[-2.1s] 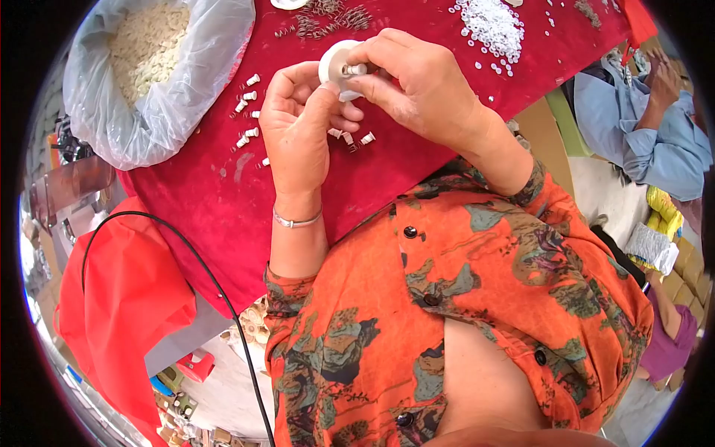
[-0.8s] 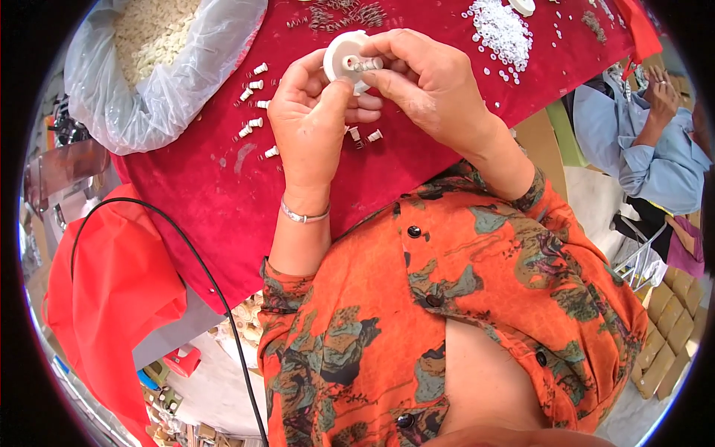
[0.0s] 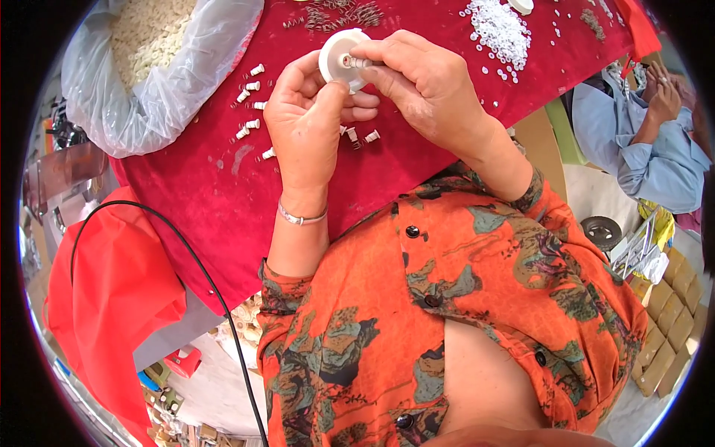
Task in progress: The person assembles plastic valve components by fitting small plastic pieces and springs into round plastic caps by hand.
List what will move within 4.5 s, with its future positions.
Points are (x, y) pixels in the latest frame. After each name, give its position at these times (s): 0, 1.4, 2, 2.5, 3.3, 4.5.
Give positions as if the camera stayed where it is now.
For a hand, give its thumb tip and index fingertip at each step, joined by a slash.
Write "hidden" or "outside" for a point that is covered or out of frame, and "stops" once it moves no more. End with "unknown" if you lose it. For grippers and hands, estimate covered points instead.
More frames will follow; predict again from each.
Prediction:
round white plastic cap: hidden (365, 75) hidden hidden (386, 98) (354, 64)
right hand: (370, 75)/(362, 56) (372, 74)/(377, 58) (383, 135)/(394, 122) (381, 138)/(385, 128) (426, 125)/(412, 114) (375, 80)/(366, 66)

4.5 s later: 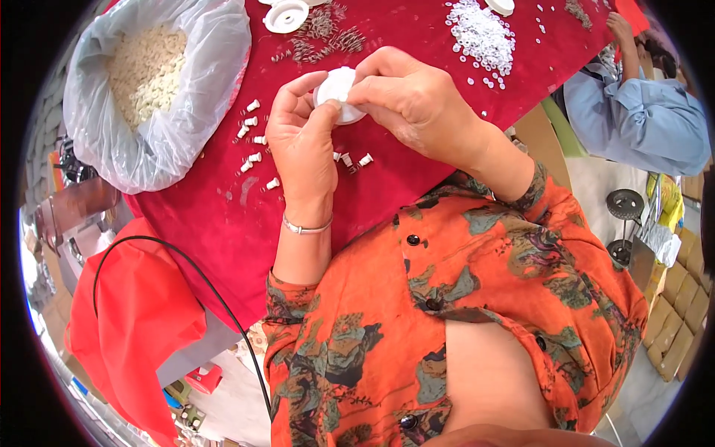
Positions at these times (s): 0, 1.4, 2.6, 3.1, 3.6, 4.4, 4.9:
round white plastic cap: outside outside outside outside (344, 20) (303, 91) (324, 88)
small white plug with spring: (365, 161) (365, 161) (365, 161) (365, 161) (365, 161) (365, 146) (334, 98)
left hand: (334, 102)/(324, 74) (338, 99)/(326, 74) (316, 105)/(324, 87) (291, 109)/(296, 93) (306, 101)/(294, 75) (290, 105)/(283, 87) (313, 110)/(303, 84)
right hand: (360, 109)/(349, 99) (357, 104)/(360, 95) (516, 149)/(521, 143) outside (359, 3)/(340, 4) (376, 148)/(373, 138) (348, 106)/(354, 98)

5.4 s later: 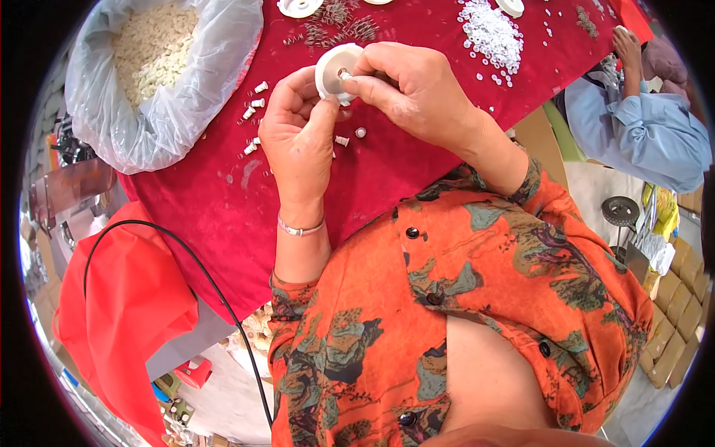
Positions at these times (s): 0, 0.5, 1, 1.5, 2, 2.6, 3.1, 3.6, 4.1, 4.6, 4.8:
round white plastic cap: (341, 74) (349, 75) (362, 82) (371, 89) (379, 93) (376, 91) (376, 102) (377, 106) (391, 100) (397, 95) (374, 91)
small white plug with spring: (345, 76) (351, 76) (359, 83) (368, 88) hidden hidden hidden hidden hidden hidden hidden
left hand: (333, 92)/(323, 68) (338, 96)/(327, 67) (338, 106)/(336, 68) (347, 109)/(347, 73) (349, 107)/(354, 75) (354, 107)/(354, 79) (329, 83)/(357, 81) (344, 104)/(347, 76) (356, 109)/(351, 80) (367, 109)/(360, 75) (352, 103)/(341, 70)
right hand: (355, 86)/(362, 79) (355, 87)/(365, 74) (362, 88)/(367, 74) (370, 92)/(382, 78) (375, 92)/(385, 87) (369, 95)/(386, 77) (376, 100)/(397, 89) (386, 106)/(382, 93) (402, 110)/(389, 88) (396, 103)/(387, 76) (470, 51)/(468, 45)

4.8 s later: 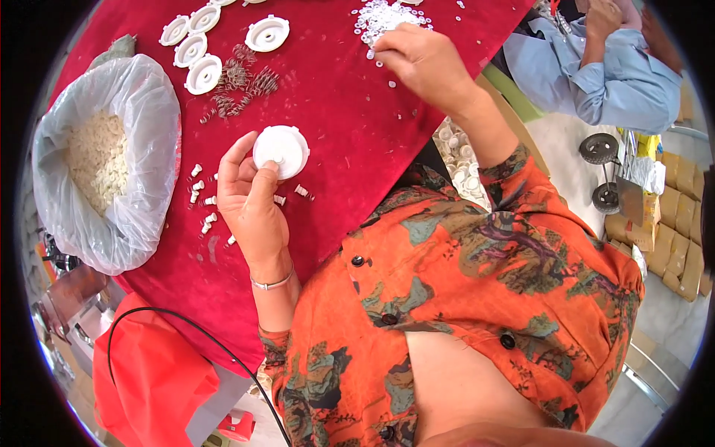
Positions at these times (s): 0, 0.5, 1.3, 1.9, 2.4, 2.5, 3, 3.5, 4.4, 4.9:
round white plastic cap: (280, 152) (285, 149) (279, 149) (274, 150) (277, 152) (277, 152) (300, 151) hidden hidden hidden
round white plastic cap: (267, 34) (267, 34) (267, 34) (267, 34) (267, 34) (267, 34) (267, 34) (267, 34) (208, 164) (238, 141)
small white plug with spring: (303, 191) (303, 191) (303, 191) (303, 191) (303, 191) (303, 191) (303, 191) (303, 191) (303, 191) (296, 175)
left hand: (273, 163)/(255, 134) (273, 158)/(256, 130) (276, 155)/(258, 130) (281, 154)/(258, 129) (279, 155)/(257, 131) (279, 158)/(257, 132) (292, 156)/(276, 124) (246, 163)/(244, 143) (199, 174)/(196, 155) (208, 172)/(210, 138)
right hand: (374, 62)/(371, 56) (387, 62)/(383, 59) (308, 163)/(296, 160) (292, 152)/(295, 145) (298, 160)/(297, 150) (298, 160)/(299, 151) (295, 142)/(285, 129) (436, 123)/(437, 116) (293, 157)/(269, 150) (312, 173)/(299, 170)

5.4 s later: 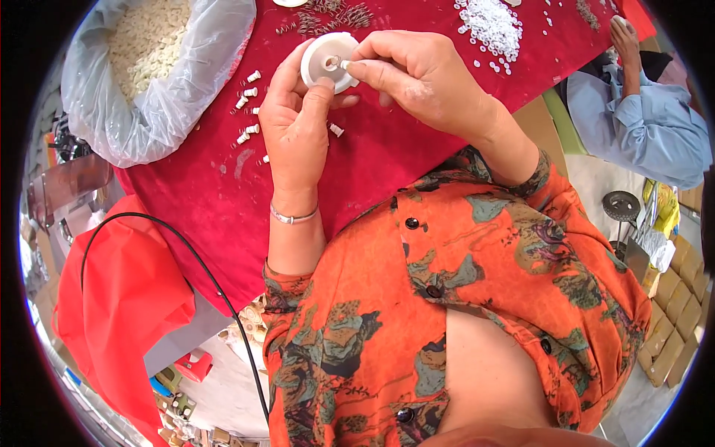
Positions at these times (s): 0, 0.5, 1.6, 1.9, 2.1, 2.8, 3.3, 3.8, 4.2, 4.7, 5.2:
round white plastic cap: (331, 63) (333, 62) (354, 72) (358, 73) (363, 74) (358, 71) (349, 67) (354, 67) (361, 69) (370, 80) (350, 83)
small white plug with spring: (344, 65) (337, 64) hidden hidden hidden (358, 75) (351, 71) hidden hidden hidden hidden
left hand: (324, 79)/(315, 40) (330, 80)/(323, 44) (342, 85)/(348, 55) (343, 91)/(350, 57) (347, 92)/(355, 58) (350, 86)/(354, 58) (349, 88)/(347, 55) (345, 93)/(346, 54) (354, 92)/(355, 53) (328, 73)/(359, 62) (329, 90)/(323, 56)
right hand: (358, 69)/(354, 68) (347, 72)/(356, 67) (356, 85)/(377, 64) (356, 87)/(378, 69) (362, 85)/(383, 74) (364, 85)/(383, 46) (364, 83)/(365, 72) (361, 73)/(358, 68) (363, 70)/(390, 56) (379, 80)/(381, 66) (384, 81)/(364, 59)

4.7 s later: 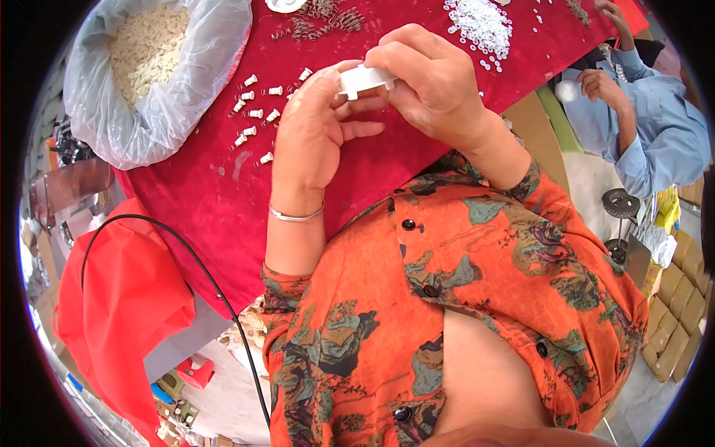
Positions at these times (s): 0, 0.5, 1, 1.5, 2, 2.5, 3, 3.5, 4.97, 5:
round white plastic cap: (364, 80) (345, 84) (358, 91) (352, 85) (354, 82) (346, 81) (342, 78) (336, 79) hidden hidden
tiny white washer: hidden hidden hidden hidden (372, 82) (350, 85) (349, 80) (345, 81) hidden hidden
left hand: (323, 74)/(354, 64) (325, 91)/(318, 58) (346, 101)/(341, 65) (342, 92)/(330, 58) (345, 90)/(332, 56) (341, 87)/(327, 54) (341, 81)/(326, 56) (338, 81)/(318, 55) (250, 89)/(250, 72) (245, 90)/(246, 73)
right hand: (373, 80)/(374, 66) (378, 81)/(358, 60) (377, 90)/(365, 61) (459, 32)/(452, 29) (388, 85)/(380, 73) (366, 93)/(371, 84) (362, 87)/(366, 76) (358, 91)/(361, 80) (307, 4)/outside (297, 5)/outside

